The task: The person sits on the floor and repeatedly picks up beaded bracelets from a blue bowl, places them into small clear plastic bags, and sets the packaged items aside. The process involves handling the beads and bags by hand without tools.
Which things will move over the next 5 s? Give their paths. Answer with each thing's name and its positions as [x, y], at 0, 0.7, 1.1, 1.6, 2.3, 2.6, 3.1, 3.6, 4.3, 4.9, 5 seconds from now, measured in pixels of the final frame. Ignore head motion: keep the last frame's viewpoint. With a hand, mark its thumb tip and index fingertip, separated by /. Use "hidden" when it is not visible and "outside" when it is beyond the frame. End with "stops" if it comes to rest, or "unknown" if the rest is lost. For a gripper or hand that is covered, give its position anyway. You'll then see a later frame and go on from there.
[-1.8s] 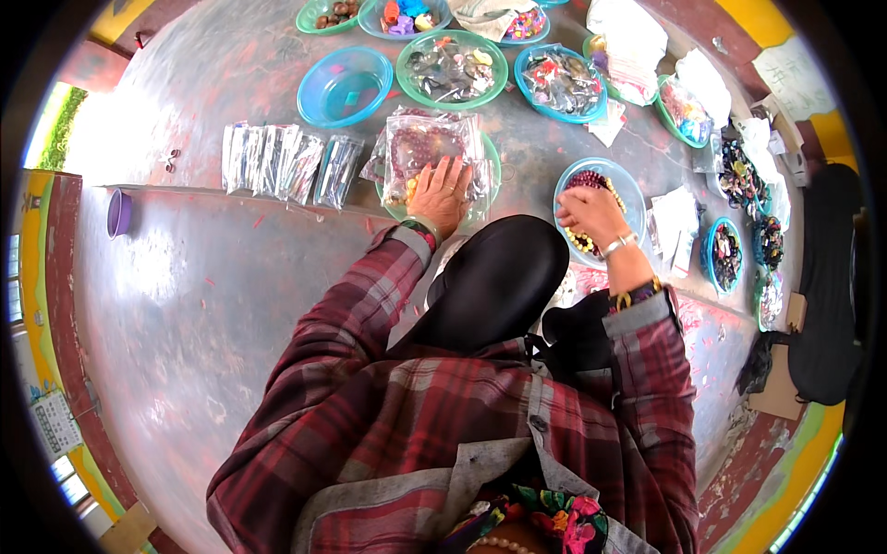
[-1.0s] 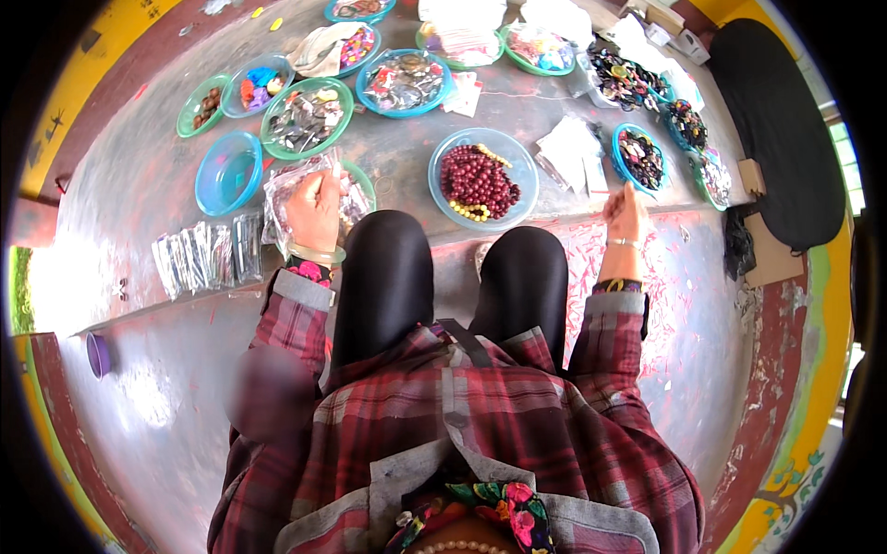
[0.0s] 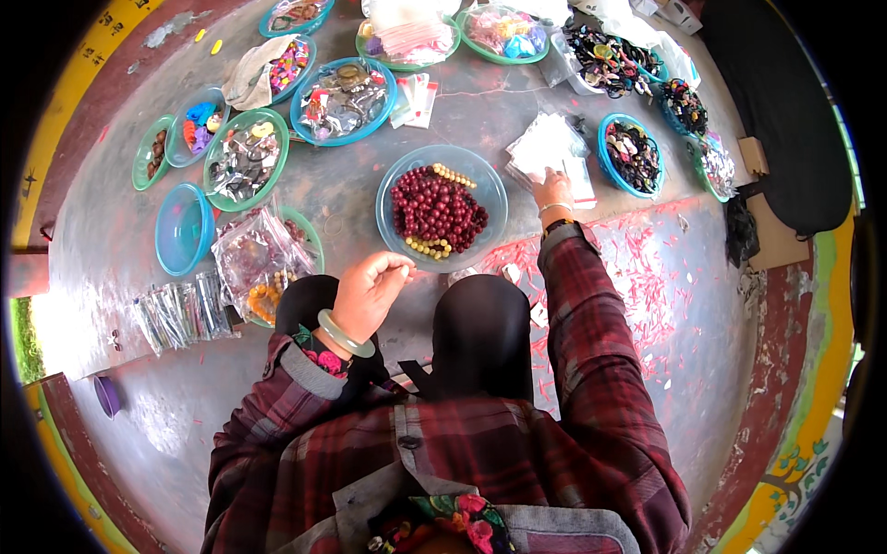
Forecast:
clear plastic zip bag: [546, 148] [544, 149] [540, 138] [371, 187] [357, 223] [361, 221] [357, 238] [376, 225] [381, 245] [371, 235] [366, 227]
left hand: [404, 269]/[411, 268] [402, 269]/[408, 268] [396, 267]/[404, 263] [359, 236]/[354, 231] [340, 230]/[346, 230] [355, 233]/[360, 235] [361, 241]/[365, 239] [360, 243]/[361, 240] [348, 253]/[353, 224] [338, 232]/[340, 224] [337, 221]/[337, 213]
right hand: [536, 177]/[547, 170] [544, 162]/[545, 163] [542, 135]/[535, 135] [378, 216]/[373, 222] [369, 225]/[374, 231] [366, 245]/[383, 233] [369, 242]/[372, 228] [394, 221]/[390, 220] [398, 224]/[393, 222] [395, 220]/[392, 207] [384, 216]/[385, 201]

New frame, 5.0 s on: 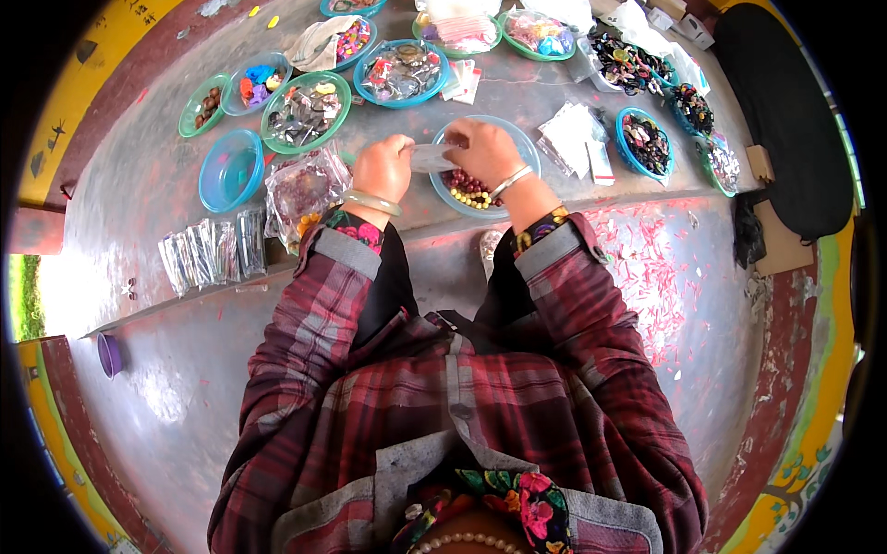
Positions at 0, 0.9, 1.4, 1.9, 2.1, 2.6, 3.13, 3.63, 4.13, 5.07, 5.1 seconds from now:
clear plastic zip bag: [432, 158] [425, 129] [435, 144] [445, 156] [442, 157] [439, 158] [434, 132] [430, 132] [426, 132] [444, 151] [444, 151]
dark red bead bracelet: hidden hidden [491, 111] [444, 130] [448, 139] [438, 148] hidden hidden hidden hidden hidden
dark red bead bracelet: hidden hidden hidden hidden hidden hidden hidden hidden [469, 130] [443, 123] [442, 124]
left hand: [410, 148]/[409, 142] [402, 133]/[396, 135] [405, 143]/[402, 143] [424, 146]/[418, 146] [423, 144]/[417, 143] [428, 143]/[426, 145] [409, 131]/[408, 133] [405, 130]/[405, 132] [401, 130]/[402, 133] [426, 143]/[424, 142] [426, 142]/[424, 142]
right hand: [451, 147]/[452, 137] [454, 158]/[460, 157] [499, 104]/[497, 98] [465, 121]/[459, 112] [466, 130]/[459, 120] [448, 144]/[442, 140] [483, 113]/[477, 109] [467, 146]/[459, 137] [476, 124]/[474, 119] [467, 110]/[451, 103] [467, 112]/[450, 105]

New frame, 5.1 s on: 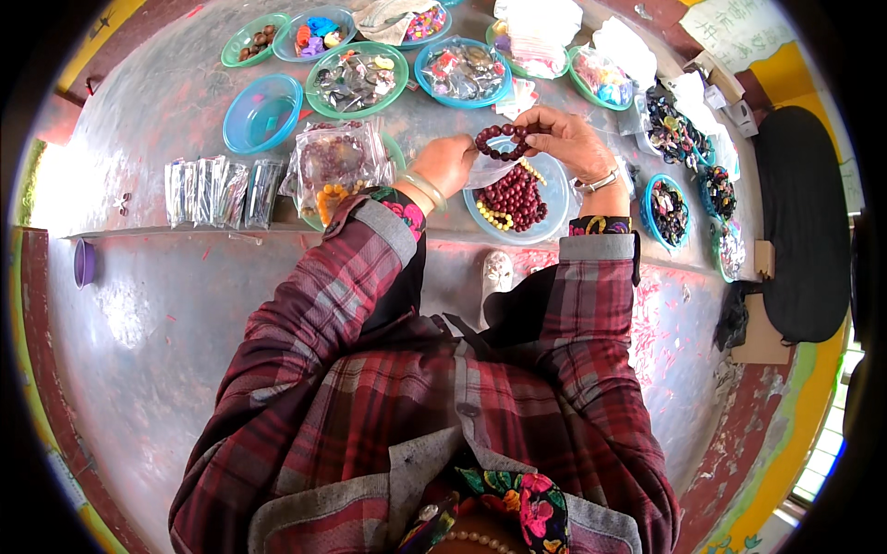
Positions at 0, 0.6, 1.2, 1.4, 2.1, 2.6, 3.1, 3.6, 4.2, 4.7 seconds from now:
clear plastic zip bag: [489, 166] [488, 170] [482, 155] [487, 153] [483, 127] [463, 148] [366, 163] [343, 151] [345, 150] [338, 154]
dark red bead bracelet: hidden hidden hidden hidden [448, 167] [421, 166] [339, 179] [319, 157] hidden hidden
dark red bead bracelet: [502, 141] [491, 161] [474, 162] [477, 161] [484, 139] [469, 145] [381, 159] [350, 147] [354, 147] hidden
right hand: [530, 139]/[515, 126] [509, 157]/[498, 146] [501, 140]/[496, 124] [522, 155]/[514, 118] [504, 136]/[496, 116] [510, 131]/[498, 115] [419, 146]/[412, 143] [378, 147]/[378, 146] [405, 151]/[403, 156] [414, 176]/[413, 178]

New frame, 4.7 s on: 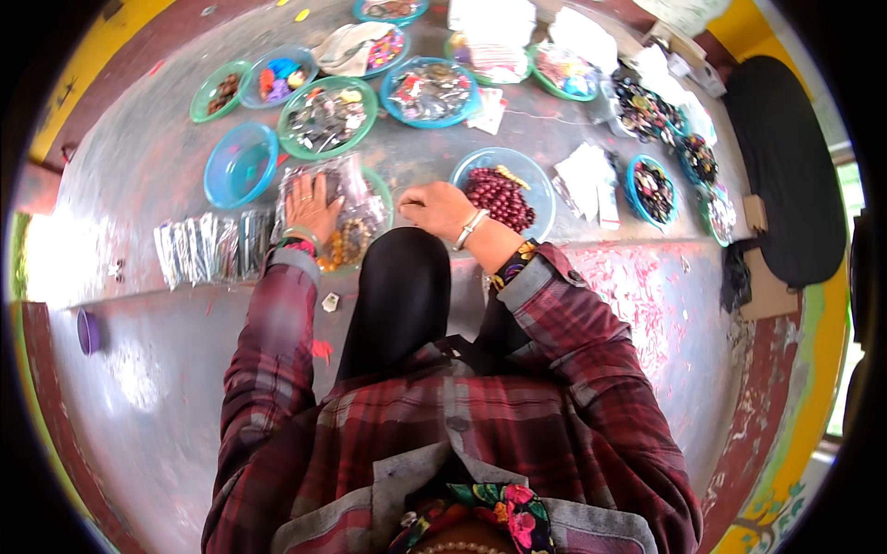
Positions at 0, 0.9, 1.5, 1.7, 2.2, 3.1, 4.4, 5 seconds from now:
clear plastic zip bag: hidden hidden [584, 176] [584, 176] [587, 179] [547, 139] [466, 183] [472, 183]
left hand: [338, 200]/[318, 173] [493, 233]/[493, 228] [504, 236]/[503, 233] [500, 239]/[501, 234] [502, 238]/[503, 235] [479, 196]/[477, 197] [459, 176]/[462, 180] [461, 177]/[465, 178]
right hand: [402, 207]/[402, 209] [592, 226]/[595, 225] [574, 199]/[585, 203] [573, 190]/[582, 196] [590, 195]/[588, 198] [544, 143]/[540, 147] [475, 184]/[477, 188] [479, 180]/[478, 181]

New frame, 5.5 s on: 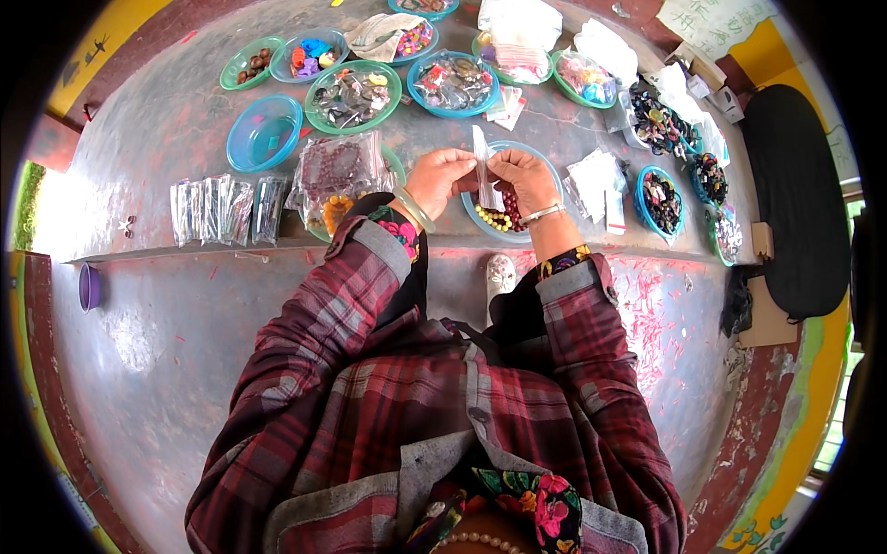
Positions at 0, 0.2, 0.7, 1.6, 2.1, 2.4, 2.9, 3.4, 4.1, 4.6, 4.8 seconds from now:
clear plastic zip bag: [484, 168] [483, 166] [477, 163] [482, 179] [466, 155] [463, 155] [463, 157] [472, 166] [478, 171] [473, 171] [479, 165]
dark red bead bracelet: hidden hidden hidden hidden hidden hidden hidden [539, 126] [481, 162] [475, 165] [479, 175]
left hand: [471, 161]/[479, 160] [469, 160]/[475, 160] [463, 159]/[467, 157] [460, 167]/[473, 157] [444, 138]/[436, 139] [441, 140]/[438, 142] [440, 142]/[436, 144] [452, 149]/[446, 152] [464, 158]/[464, 164] stops
right hand: [492, 160]/[490, 163] [490, 158]/[490, 164] [501, 158]/[500, 164] [505, 162]/[511, 161] [513, 148]/[511, 146] [506, 195]/[502, 192] [504, 184]/[505, 186] [555, 131]/[552, 121] [498, 161]/[493, 156] [481, 166]/[478, 157] [494, 155]/[490, 137]

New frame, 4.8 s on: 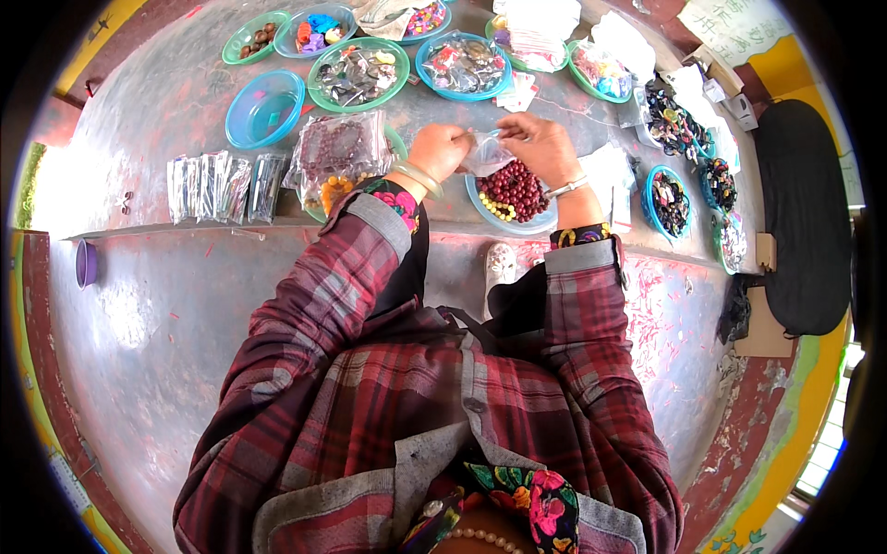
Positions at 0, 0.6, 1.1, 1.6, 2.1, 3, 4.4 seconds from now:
clear plastic zip bag: [485, 152] [479, 138] [490, 124] [465, 102] [456, 98] [498, 147] [511, 164]
dark red bead bracelet: [485, 162] [483, 157] [493, 160] [469, 136] [465, 132] [483, 176] [487, 181]
dark red bead bracelet: hidden hidden hidden hidden hidden [594, 126] [552, 138]
left hand: [471, 137]/[471, 147] [444, 107]/[458, 119] [484, 144]/[495, 128] [459, 115]/[476, 112] [452, 112]/[468, 106] [481, 158]/[497, 151] [487, 153]/[509, 141]
right hand: [502, 143]/[499, 123] [492, 152]/[491, 155] [517, 115]/[508, 113] [546, 120]/[541, 124] [500, 187]/[504, 186] [611, 126]/[607, 111] [581, 115]/[563, 107]

